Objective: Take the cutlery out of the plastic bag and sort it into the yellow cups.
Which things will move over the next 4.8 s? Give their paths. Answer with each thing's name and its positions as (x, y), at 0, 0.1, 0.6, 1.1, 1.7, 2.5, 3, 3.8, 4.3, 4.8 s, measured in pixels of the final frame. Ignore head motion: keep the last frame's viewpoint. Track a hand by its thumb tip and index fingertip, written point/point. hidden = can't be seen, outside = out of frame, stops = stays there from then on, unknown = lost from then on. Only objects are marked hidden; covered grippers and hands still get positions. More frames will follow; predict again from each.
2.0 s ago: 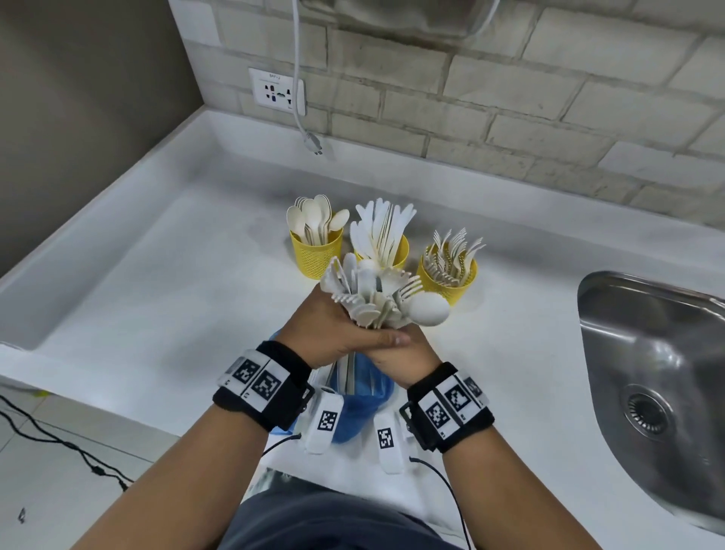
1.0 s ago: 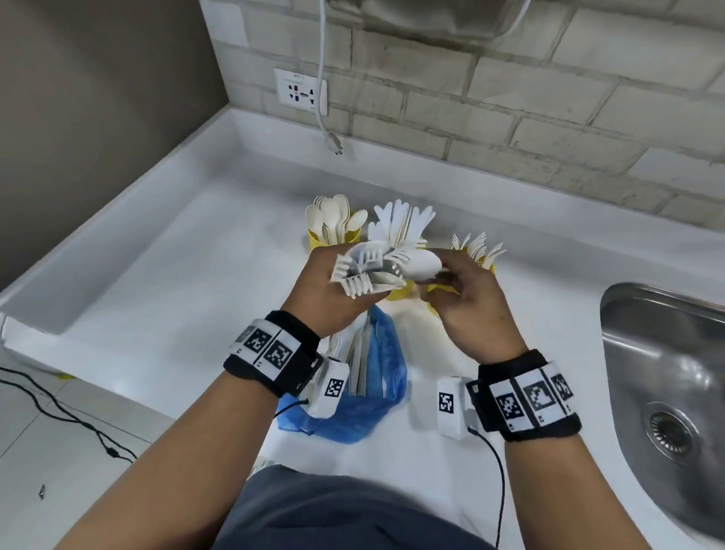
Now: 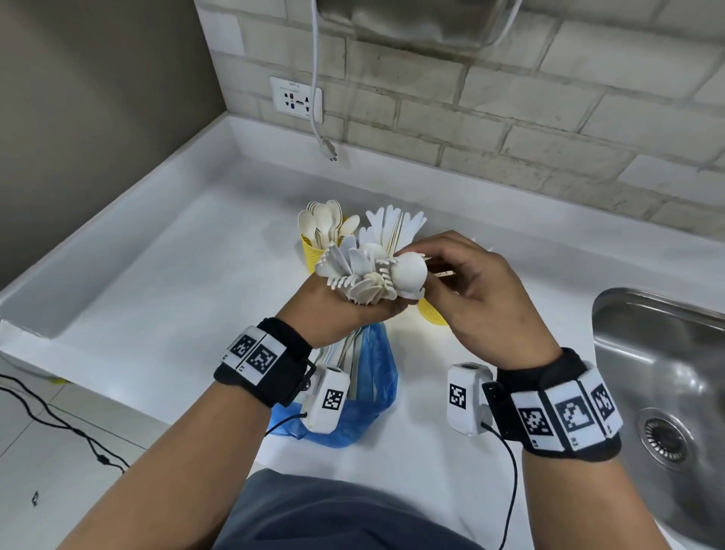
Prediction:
bundle of mixed white plastic cutlery: (365, 278) (367, 278) (372, 267) (369, 264) (372, 266) (382, 276) (371, 265) (349, 237) (353, 237) (360, 237)
bunch of white plastic forks: hidden hidden (439, 242) (431, 236) (486, 222) (467, 250) (456, 257) (413, 259) (422, 264) (406, 255)
left hand: (406, 298)/(401, 269) (408, 300)/(406, 273) (405, 300)/(413, 285) (398, 298)/(404, 284) (405, 306)/(411, 290) (407, 311)/(410, 286) (400, 299)/(407, 286) (390, 256)/(390, 243) (394, 260)/(391, 253) (400, 256)/(394, 254)
right hand: (416, 273)/(400, 257) (417, 272)/(409, 263) (443, 254)/(444, 250) (432, 255)/(430, 239) (488, 217)/(468, 216) (468, 235)/(438, 259) (452, 250)/(437, 277) (413, 270)/(417, 299) (427, 257)/(411, 269) (406, 268)/(405, 297)

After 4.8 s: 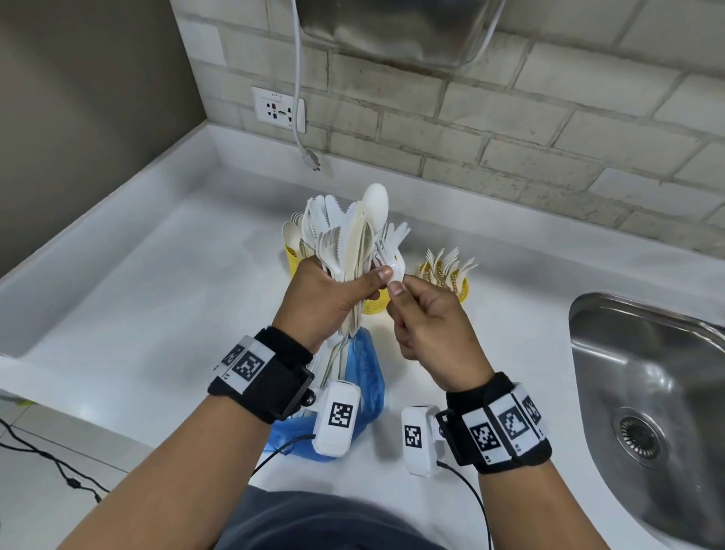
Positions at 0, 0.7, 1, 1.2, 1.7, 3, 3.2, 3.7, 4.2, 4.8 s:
bundle of mixed white plastic cutlery: (346, 249) (373, 275) (374, 282) (373, 283) (370, 283) (374, 282) (384, 291) (381, 290) (364, 277) (372, 274)
bunch of white plastic forks: (392, 268) (481, 216) (440, 240) (438, 250) (441, 238) (453, 237) (462, 226) (563, 204) (435, 240) (464, 230)
left hand: (386, 268)/(379, 266) (396, 301)/(393, 274) (396, 310)/(393, 283) (397, 312)/(391, 285) (396, 308)/(390, 306) (404, 307)/(408, 302) (411, 317)/(413, 311) (402, 314)/(403, 311) (396, 289)/(400, 284) (401, 294)/(401, 296)
right hand: (391, 281)/(391, 310) (455, 245)/(436, 237) (418, 266)/(409, 259) (414, 256)/(410, 255) (435, 253)/(441, 256) (454, 239)/(417, 251) (469, 224)/(435, 247) (569, 198)/(525, 217) (410, 261)/(396, 273) (417, 246)/(427, 257)

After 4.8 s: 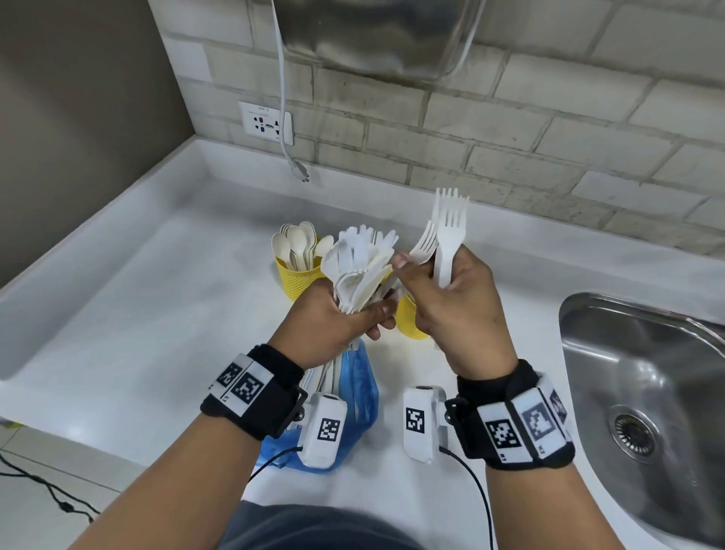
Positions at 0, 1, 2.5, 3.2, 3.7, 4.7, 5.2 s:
bundle of mixed white plastic cutlery: (360, 284) (370, 281) (364, 281) (374, 278) (377, 280) (361, 284) (356, 274)
bunch of white plastic forks: (446, 238) (488, 240) (422, 235) (458, 223) (466, 222) (525, 261) (591, 217)
left hand: (389, 302)/(389, 304) (395, 300)/(394, 305) (386, 300)/(380, 310) (386, 301)/(382, 310) (389, 304)/(389, 305) (387, 299)/(393, 301) (380, 285)/(385, 307)
right hand: (402, 255)/(412, 265) (460, 230)/(436, 263) (386, 265)/(390, 261) (413, 247)/(415, 238) (408, 252)/(411, 244) (503, 231)/(494, 244) (546, 197)/(518, 217)

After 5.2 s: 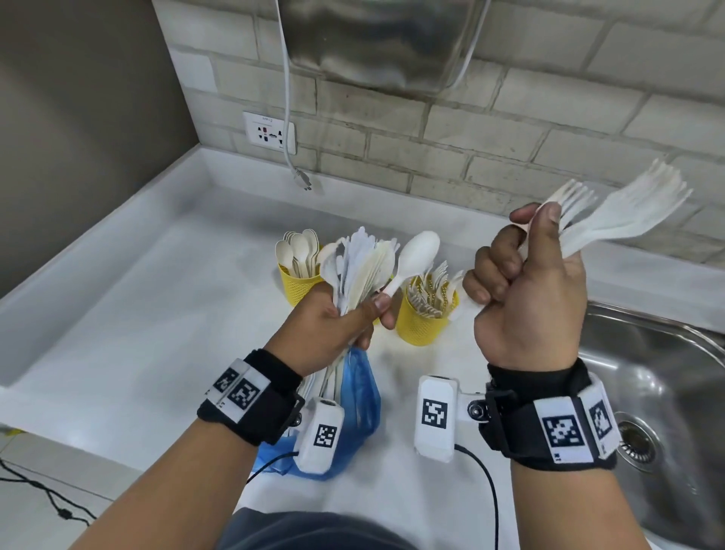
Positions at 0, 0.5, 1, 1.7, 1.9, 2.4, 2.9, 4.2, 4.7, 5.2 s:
bundle of mixed white plastic cutlery: (360, 281) (354, 292) (359, 296) (367, 288) (365, 286) (364, 286) (366, 287) (361, 284) (373, 286) (370, 293)
bunch of white plastic forks: (589, 227) (437, 276) (438, 278) (567, 249) (547, 265) (589, 229) (442, 262) (538, 262) (548, 256) (518, 253)
left hand: (384, 292)/(389, 313) (366, 302)/(383, 299) (375, 302)/(385, 309) (381, 297)/(384, 295) (381, 295)/(386, 299) (386, 295)/(391, 304) (385, 298)/(394, 301) (373, 293)/(377, 301) (398, 311)/(385, 317) (394, 296)/(403, 306)
right hand: (546, 208)/(518, 226) (380, 293)/(369, 269) (389, 286)/(383, 263) (544, 217)/(507, 213) (533, 236)/(505, 238) (495, 218)/(500, 231) (404, 282)/(403, 293) (515, 232)/(497, 224) (520, 224)/(498, 231) (450, 234)/(456, 235)

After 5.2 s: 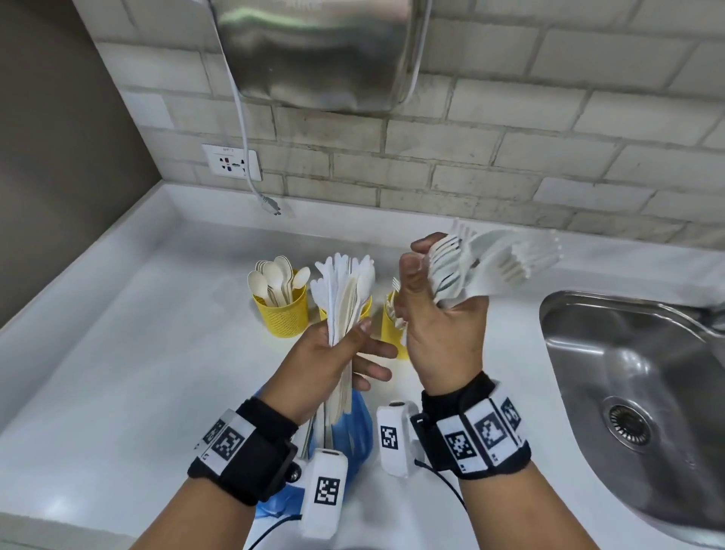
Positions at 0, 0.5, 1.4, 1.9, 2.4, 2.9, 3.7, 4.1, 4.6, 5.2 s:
bundle of mixed white plastic cutlery: (344, 318) (325, 331) (299, 336) (297, 341) (286, 332) (291, 333) (302, 333) (302, 334) (301, 328) (308, 319)
bunch of white plastic forks: hidden (388, 292) (247, 273) (224, 300) (266, 289) (412, 280) (387, 294) (345, 293) stops
left hand: (368, 319)/(379, 327) (349, 308)/(366, 297) (321, 309)/(332, 320) (315, 315)/(333, 320) (305, 306)/(324, 317) (312, 305)/(327, 318) (324, 306)/(336, 321) (325, 307)/(338, 322) (325, 308)/(337, 325) (334, 314)/(336, 335)
right hand: (410, 255)/(417, 255) (344, 294)/(358, 288) (320, 286)/(323, 288) (317, 289)/(318, 298) (359, 286)/(351, 301) (453, 265)/(444, 284) (402, 295)/(413, 300) (396, 305)/(433, 276) (408, 294)/(420, 269) (336, 290)/(334, 288)

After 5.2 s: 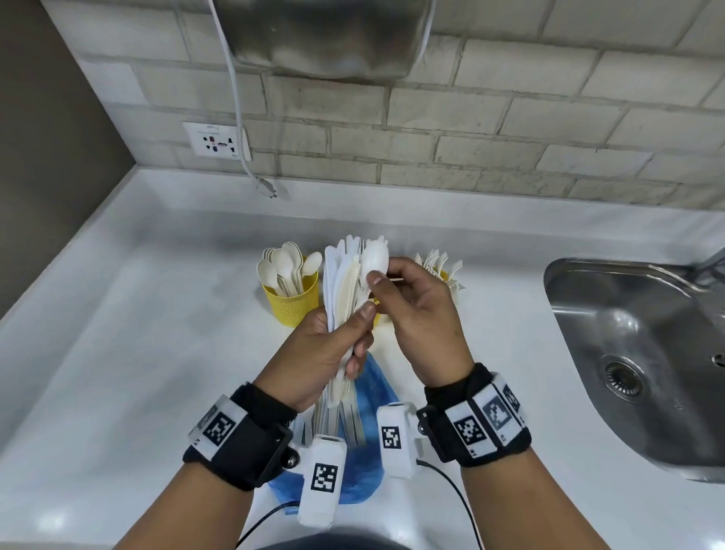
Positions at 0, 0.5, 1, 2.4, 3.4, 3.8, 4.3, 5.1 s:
bundle of mixed white plastic cutlery: (346, 308) (339, 314) (336, 299) (349, 310) (331, 243) (353, 259) (354, 268) (337, 279)
white plastic knives: hidden hidden hidden (378, 294) (391, 332) (385, 341) (386, 339) (438, 240)
left hand: (374, 301)/(376, 322) (361, 306)/(378, 310) (346, 310)/(338, 282) (365, 323)/(364, 295) (360, 253)/(349, 250) (396, 278)/(385, 286) (379, 279)/(382, 279) (368, 282)/(386, 301)
right hand: (374, 276)/(366, 274) (372, 285)/(371, 292) (345, 280)/(363, 290) (395, 269)/(394, 274) (376, 305)/(361, 323) (372, 290)/(368, 311) (373, 296)/(351, 303) (393, 253)/(392, 256)

